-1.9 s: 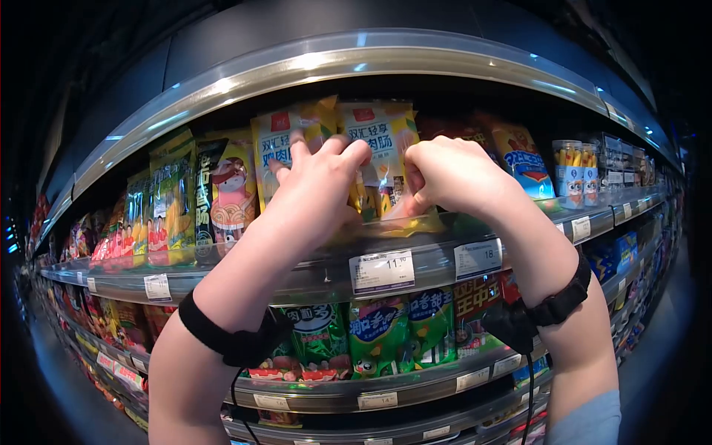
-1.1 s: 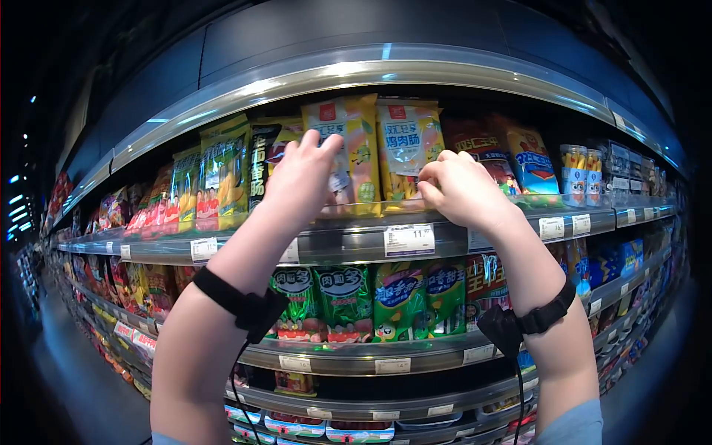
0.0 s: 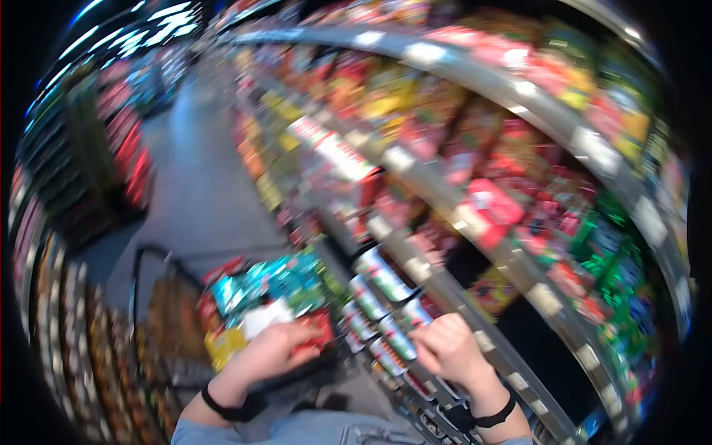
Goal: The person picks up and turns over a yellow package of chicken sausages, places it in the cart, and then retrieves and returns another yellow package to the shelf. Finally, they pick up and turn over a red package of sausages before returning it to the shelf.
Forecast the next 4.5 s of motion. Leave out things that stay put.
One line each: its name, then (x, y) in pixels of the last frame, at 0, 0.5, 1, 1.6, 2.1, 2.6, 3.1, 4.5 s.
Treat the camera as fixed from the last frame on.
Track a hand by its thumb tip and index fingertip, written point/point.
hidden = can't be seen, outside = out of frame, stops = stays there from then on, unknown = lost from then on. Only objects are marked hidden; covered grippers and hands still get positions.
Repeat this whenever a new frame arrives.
yellow and white chicken sausage pack: (227, 346) (227, 346) (216, 334) (276, 298) (347, 326) (409, 331) (426, 341) (466, 317)
left hand: (316, 356)/(319, 340) (200, 364)/(197, 357) (190, 356)/(187, 350) (226, 287)/(240, 275) (306, 282)/(325, 285) (352, 310)/(371, 316) (363, 320)/(390, 325) (388, 290)/(425, 296)
right hand: (420, 345)/(417, 340) (257, 346)/(248, 331) (228, 341)/(222, 331) (315, 303)/(301, 288) (400, 320)/(409, 285) (466, 339)/(449, 322) (474, 349)/(465, 342) (492, 359)/(506, 342)

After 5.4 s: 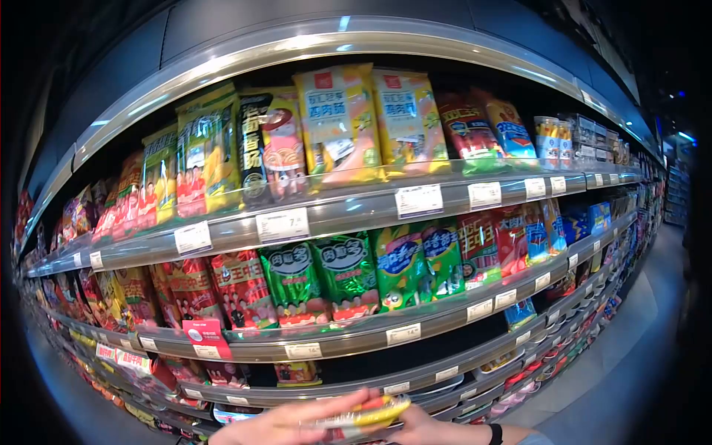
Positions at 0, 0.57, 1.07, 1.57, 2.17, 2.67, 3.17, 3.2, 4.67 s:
yellow and white chicken sausage pack: (358, 421) (450, 108) (409, 111) (407, 122) (412, 122) (412, 122) hidden hidden hidden
left hand: (330, 433)/(360, 385) (420, 171)/(407, 123) (389, 135)/(379, 113) (397, 122)/(388, 91) (417, 174)/(415, 112) unknown
right hand: (371, 434)/(365, 391) (471, 169)/(476, 138) (444, 142)/(456, 108) (441, 135)/(442, 104) (482, 191)/(485, 157) unknown

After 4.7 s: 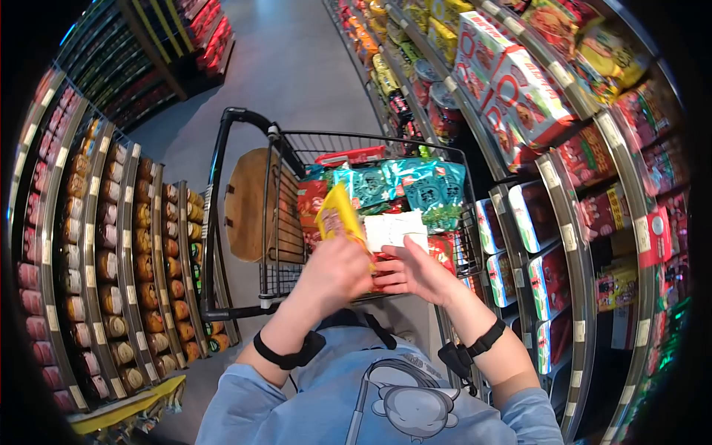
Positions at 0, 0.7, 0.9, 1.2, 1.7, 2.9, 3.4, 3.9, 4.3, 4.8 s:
yellow sausage pack with red lettering: (340, 222) (596, 333) (610, 359) (604, 380) (609, 364) (617, 302) (612, 300) (610, 299) (615, 296) (615, 296)
left hand: (364, 277)/(362, 270) (505, 335)/(506, 303) (524, 361)/(530, 341) (542, 384)/(549, 370) (564, 371)/(567, 350) (602, 298)/(613, 276) (600, 297)/(611, 275) (597, 291)/(613, 272) (605, 292)/(619, 269) (527, 320)/(534, 304)
right hand: (404, 241)/(380, 252) (537, 329)/(527, 297) (557, 354)/(560, 322) (593, 350)/(586, 336) (600, 344)/(593, 331) (601, 310)/(610, 314) (599, 314)/(608, 312) (606, 316)/(605, 316) (605, 327)/(609, 322) (577, 360)/(577, 354)

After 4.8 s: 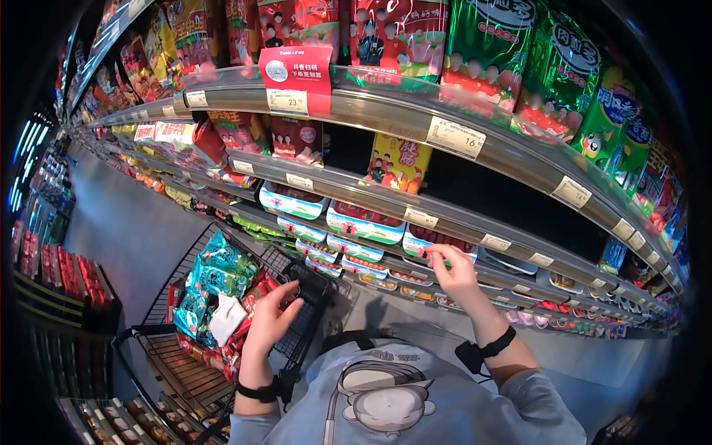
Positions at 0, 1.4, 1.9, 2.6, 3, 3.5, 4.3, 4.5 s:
white folded cloth: (227, 318) (227, 318) (217, 328) (188, 355) (193, 338) (192, 344) hidden hidden
teal sausage pack: (227, 264) (227, 264) (227, 264) (226, 268) (223, 272) (215, 302) (191, 380) (190, 381)
red sausage pack with gold lion: (260, 291) (260, 291) (260, 291) (260, 291) (260, 291) (260, 291) (259, 312) (258, 310)
left hand: (302, 303)/(298, 283) (204, 383)/(196, 376) (196, 385)/(182, 373) (186, 368)/(185, 367) (191, 353)/(189, 351) (191, 356)/(188, 355) (187, 384)/(191, 382) (185, 385)/(189, 383)
right hand: (436, 253)/(429, 248) (254, 314)/(232, 315) (223, 332)/(215, 332) (227, 286)/(222, 259) (220, 288)/(224, 268) (211, 313)/(211, 292) (246, 306)/(244, 287) (244, 311)/(245, 291)

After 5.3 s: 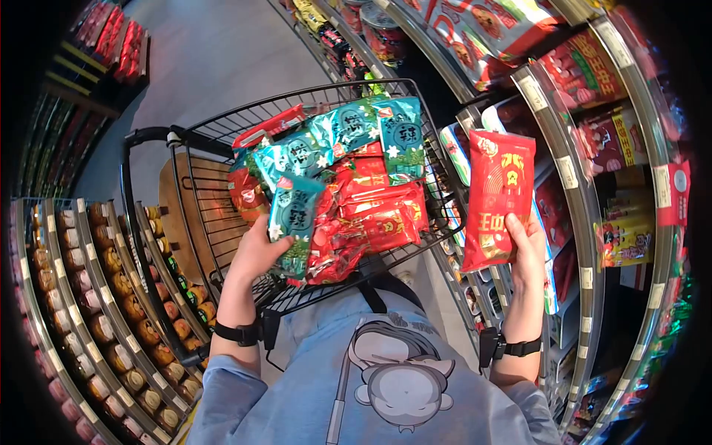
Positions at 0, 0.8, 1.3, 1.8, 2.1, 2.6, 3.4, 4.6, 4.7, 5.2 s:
teal sausage pack: (294, 225) (261, 231) (265, 237) stops
red sausage pack with gold lion: (497, 200) (492, 219) (489, 257) (522, 259) (552, 263) (556, 274) (583, 262) (591, 267) stops
left hand: (291, 239)/(279, 221) (306, 236)/(297, 215) (454, 186)/(466, 182) (515, 191)/(521, 186) (540, 190)/(541, 180) (574, 232)/(581, 220) (546, 247)/(538, 202) (574, 267)/(564, 255) (573, 265)/(563, 254) (576, 262)/(552, 251)
right hand: (508, 214)/(509, 201) (510, 236)/(504, 217) (521, 280)/(505, 252) (531, 314)/(521, 300) (548, 312)/(540, 297) (546, 317)/(550, 314) (592, 304)/(580, 268) (583, 326)/(588, 260) (584, 324)/(590, 261) (589, 314)/(586, 255)

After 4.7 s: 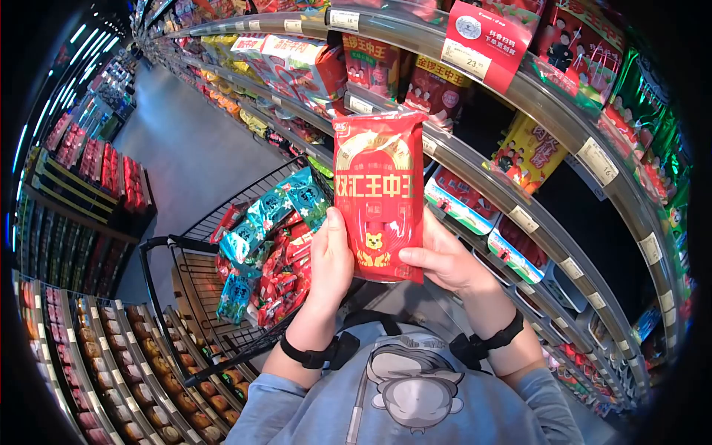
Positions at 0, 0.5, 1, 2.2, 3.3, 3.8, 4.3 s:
red sausage pack with gold lion: (378, 197) (378, 203) (376, 203) (304, 201) (472, 241) (500, 264) (516, 272)
left hand: (330, 209)/(361, 208) (297, 204)/(333, 211) (301, 219)/(329, 215) (297, 272)/(316, 213) (427, 279)/(442, 242) (454, 294)/(460, 257) (469, 303)/(475, 266)
right hand: (401, 254)/(394, 196) (408, 242)/(392, 193) (404, 236)/(389, 195) (389, 273)/(386, 278) (504, 309)/(493, 316) (527, 325)/(518, 332) (534, 335)/(525, 337)

